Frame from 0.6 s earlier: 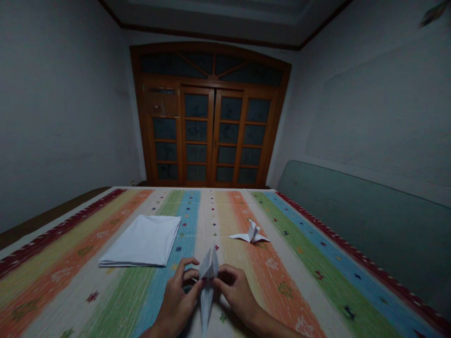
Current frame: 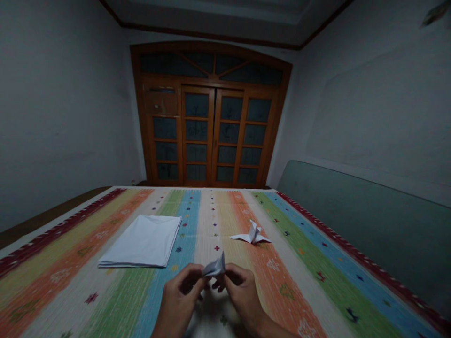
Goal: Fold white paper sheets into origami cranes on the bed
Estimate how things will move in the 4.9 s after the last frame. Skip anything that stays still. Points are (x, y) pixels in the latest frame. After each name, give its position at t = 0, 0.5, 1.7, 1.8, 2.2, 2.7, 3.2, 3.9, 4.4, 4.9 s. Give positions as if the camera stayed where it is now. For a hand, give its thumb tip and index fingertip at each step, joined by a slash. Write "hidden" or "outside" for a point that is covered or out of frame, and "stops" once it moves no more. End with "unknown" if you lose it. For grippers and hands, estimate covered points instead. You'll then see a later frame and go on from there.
white origami crane: (215, 269) (213, 267) (211, 277) (211, 278) (209, 276) (212, 282) (209, 283) (210, 286) stops
left hand: (211, 276)/(208, 279) (211, 279)/(205, 281) (201, 290)/(208, 279) (200, 291)/(208, 280) (200, 290)/(207, 283) (201, 297)/(210, 289) (201, 296)/(208, 289) (204, 291)/(207, 278) (205, 289)/(200, 280) (206, 291)/(204, 301)
right hand: (213, 273)/(210, 279) (211, 278)/(214, 276) (218, 284)/(210, 284) (219, 282)/(212, 284) (215, 283)/(214, 288) (223, 287)/(211, 285) (212, 287)/(209, 288) (215, 284)/(212, 288) stops

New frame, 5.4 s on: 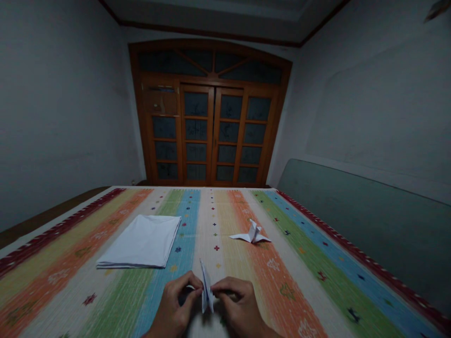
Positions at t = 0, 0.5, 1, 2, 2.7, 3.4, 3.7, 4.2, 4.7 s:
left hand: (202, 287)/(201, 300) (201, 293)/(204, 301) (206, 286)/(205, 274) (211, 293)/(207, 271) (209, 301)/(207, 269) (214, 300)/(209, 277) stops
right hand: (217, 293)/(208, 293) (218, 295)/(210, 296) (206, 302)/(207, 284) (216, 303)/(209, 283) (215, 305)/(207, 285) (220, 286)/(213, 278) (219, 284)/(215, 280) (226, 287)/(222, 288) (220, 284)/(216, 287)

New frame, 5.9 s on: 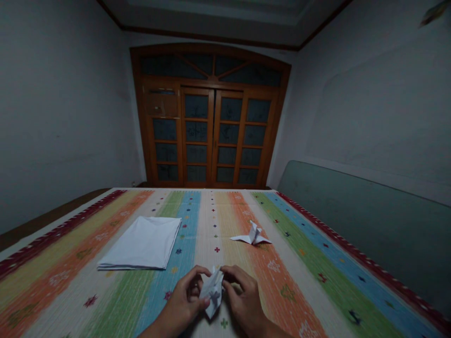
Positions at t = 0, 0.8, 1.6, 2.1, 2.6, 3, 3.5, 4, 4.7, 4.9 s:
left hand: (216, 303)/(210, 281) (214, 299)/(208, 279) (213, 300)/(209, 285) (213, 299)/(213, 282) (213, 301)/(214, 283) (214, 301)/(214, 279) (211, 304)/(216, 286) (207, 303)/(217, 285) (207, 305)/(220, 291) (207, 305)/(220, 294)
right hand: (224, 282)/(217, 275) (219, 282)/(217, 287) (215, 282)/(219, 287) (219, 282)/(220, 284) (215, 281)/(220, 277) (220, 280)/(219, 273) (220, 282)/(218, 283) (217, 279)/(217, 281) (216, 281)/(222, 281) (219, 282)/(226, 284)

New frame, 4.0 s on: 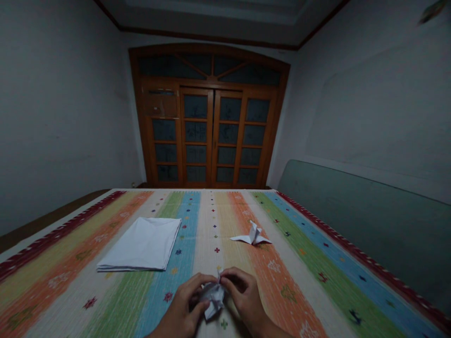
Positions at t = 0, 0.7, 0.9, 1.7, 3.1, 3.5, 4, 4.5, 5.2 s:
white origami crane: (213, 297) (217, 298) (218, 297) (217, 289) (253, 233) (254, 243) (254, 249) stops
left hand: (208, 304)/(218, 286) (207, 305)/(220, 292) (208, 305)/(221, 294) (211, 297)/(214, 287) (211, 281)/(206, 286) (211, 280)/(207, 286) (211, 281)/(207, 288) (211, 281)/(206, 287) (168, 254)/(168, 248)
right hand: (217, 279)/(218, 282) (216, 282)/(222, 282) (219, 283)/(226, 284) (222, 276)/(223, 270) (256, 241)/(252, 238) (259, 253)/(255, 247) (258, 253)/(257, 241) (269, 249)/(269, 243) (229, 325)/(219, 280)

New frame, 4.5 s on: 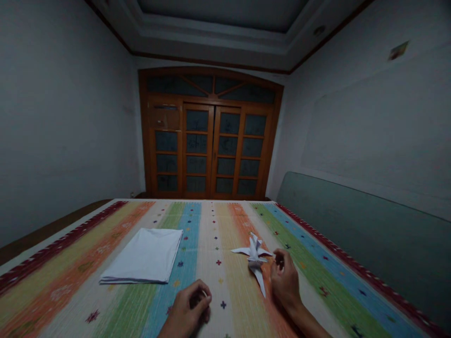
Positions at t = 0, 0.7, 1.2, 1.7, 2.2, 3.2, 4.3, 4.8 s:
white paper sheet: (144, 254) (144, 254) (146, 253) (158, 252) (206, 283) (215, 289) (215, 288) (216, 292)
left hand: (214, 294)/(208, 301) (169, 267)/(169, 261) (168, 267)/(167, 263) (173, 271)/(179, 266) (192, 337)/(208, 336) (183, 284)/(195, 272) (206, 334)/(221, 300) (201, 313)/(210, 284)
right hand: (270, 261)/(270, 256) outside/(221, 295) outside/(221, 295) (233, 335)/(222, 291) (244, 322)/(223, 291) (238, 289)/(238, 291) outside/(219, 298) (230, 324)/(225, 282)

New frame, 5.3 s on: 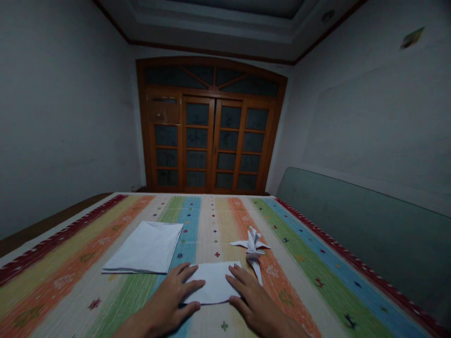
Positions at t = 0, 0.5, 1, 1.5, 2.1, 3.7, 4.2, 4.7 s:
white paper sheet: (214, 283) (212, 282) (216, 286) (215, 285) (220, 279) (213, 302) (215, 303) (215, 299)
left hand: (196, 307)/(204, 284) (198, 294)/(201, 286) (201, 292)/(209, 285) (203, 307)/(214, 287) (202, 278)/(210, 274) (198, 298)/(219, 285) (209, 330)/(222, 286) (209, 327)/(226, 301)
right hand: (230, 302)/(226, 278) (230, 308)/(223, 288) (232, 317)/(221, 293) (232, 305)/(224, 296) (240, 279)/(242, 264) (230, 325)/(218, 294) (230, 320)/(216, 293) unknown

